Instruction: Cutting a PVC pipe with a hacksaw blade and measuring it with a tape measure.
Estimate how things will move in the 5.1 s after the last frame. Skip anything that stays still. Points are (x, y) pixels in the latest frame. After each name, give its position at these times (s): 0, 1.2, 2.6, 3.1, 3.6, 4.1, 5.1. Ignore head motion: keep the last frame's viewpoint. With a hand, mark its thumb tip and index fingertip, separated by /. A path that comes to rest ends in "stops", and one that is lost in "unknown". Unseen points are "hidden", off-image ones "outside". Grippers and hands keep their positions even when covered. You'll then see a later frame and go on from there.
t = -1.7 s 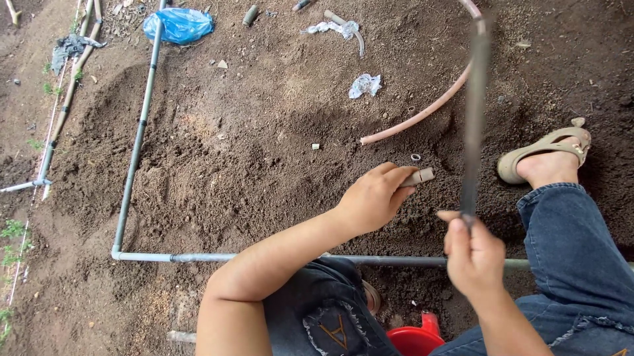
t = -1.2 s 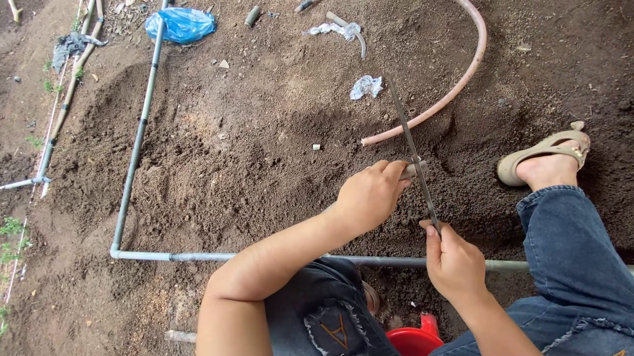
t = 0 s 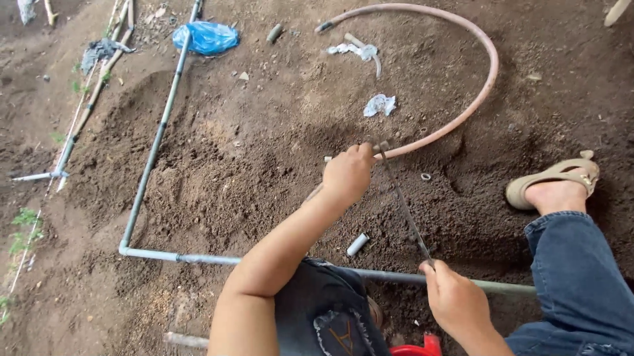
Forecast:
hacksaw blade: (404, 206) (461, 192) (480, 186) (457, 190) (428, 184) stops
short dirty grey PVC pipe: (371, 152) (402, 188) (406, 190) stops
left hand: (364, 158)/(361, 152) (415, 198)/(401, 201) (419, 206)/(405, 209) (415, 193)/(411, 197) (412, 192)/(398, 198) (417, 196)/(397, 196) (403, 198)/(397, 201)
right hand: (426, 272)/(430, 274) (450, 261)/(428, 256) (456, 258)/(437, 253) (443, 268)/(425, 266) (437, 263)/(431, 254) stops

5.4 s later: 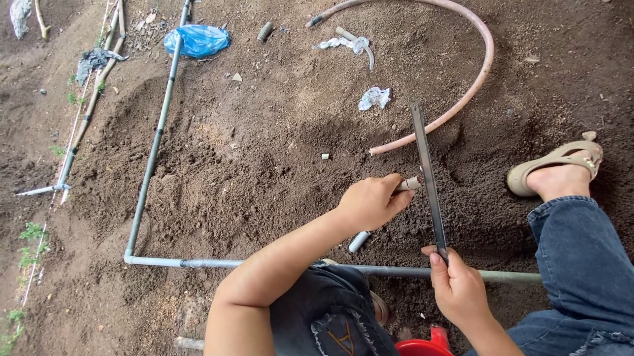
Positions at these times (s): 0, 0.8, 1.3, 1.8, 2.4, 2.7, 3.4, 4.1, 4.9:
hacksaw blade: (429, 180) (424, 182) (417, 188) (405, 148) (396, 198) (393, 176) (446, 202) (472, 115) (452, 117)
short dirty grey PVC pipe: (405, 185) (406, 183) (405, 180) (408, 191) (379, 169) (384, 176) (370, 154) (416, 204) (421, 210)
left hand: (408, 193)/(393, 198) (400, 187)/(393, 185) (400, 183)/(389, 188) (396, 195)/(391, 199) (382, 174)/(371, 172) (381, 182)/(370, 182) (379, 160)/(364, 162) (423, 208)/(422, 201) (422, 206)/(421, 216)
right hand: (434, 259)/(426, 252) (432, 259)/(425, 252) (432, 254)/(433, 249) (416, 203)/(417, 213) (407, 241)/(410, 250) (405, 218)/(409, 228) (453, 272)/(444, 268) (434, 212)/(435, 197) (436, 209)/(432, 207)

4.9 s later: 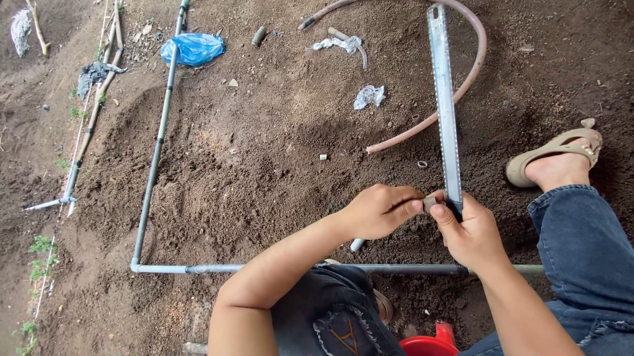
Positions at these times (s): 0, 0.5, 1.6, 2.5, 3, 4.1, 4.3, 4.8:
hacksaw blade: (446, 109) (434, 114) (438, 123) (412, 160) (407, 150) (408, 254) (422, 195) (393, 153)
short dirty grey PVC pipe: (418, 205) (412, 205) (420, 193) (410, 174) (407, 176) (340, 134) (357, 140) (381, 157)
left hand: (418, 200)/(418, 211) (419, 217)/(419, 196) (426, 206)/(422, 187) (407, 180)/(398, 174) (397, 178)/(391, 180) (342, 140)/(333, 147) (357, 146)/(347, 152) (380, 162)/(372, 159)
right hand: (434, 203)/(429, 201) (443, 196)/(431, 205) (453, 186)/(435, 194) (434, 228)/(443, 232) (420, 202)/(422, 214) (432, 298)/(437, 300) (439, 264)/(443, 269) (413, 215)/(421, 218)

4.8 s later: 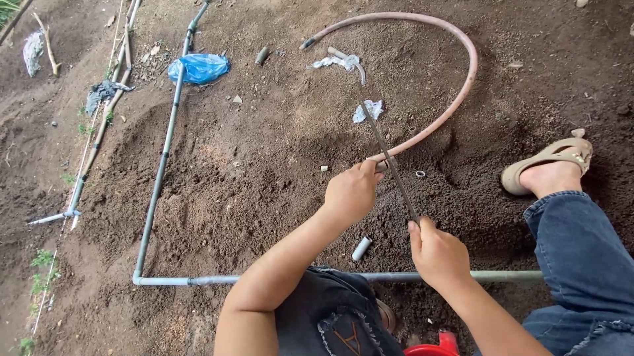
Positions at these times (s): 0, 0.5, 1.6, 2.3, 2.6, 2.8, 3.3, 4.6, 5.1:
hacksaw blade: (390, 164) (380, 147) (381, 133) (387, 159) (389, 175) (386, 153) (399, 188) (384, 157) (398, 221)
short dirty grey PVC pipe: (378, 168) (383, 172) (386, 178) (383, 175) (384, 184) (392, 189) (361, 165) (383, 170) (345, 145)
left hand: (378, 173)/(370, 170) (376, 173)/(370, 176) (380, 182)/(373, 181) (379, 179)/(367, 179) (381, 189)/(371, 188) (381, 192)/(378, 194) (351, 171)/(348, 175) (380, 175)/(369, 177) (347, 152)/(341, 151)
right hand: (411, 225)/(419, 228) (396, 197)/(400, 205) (398, 193)/(403, 199) (410, 230)/(414, 235) (407, 232)/(412, 241) (402, 203)/(403, 205) (410, 245)/(413, 254) (405, 218)/(409, 229) (407, 264)/(412, 277)

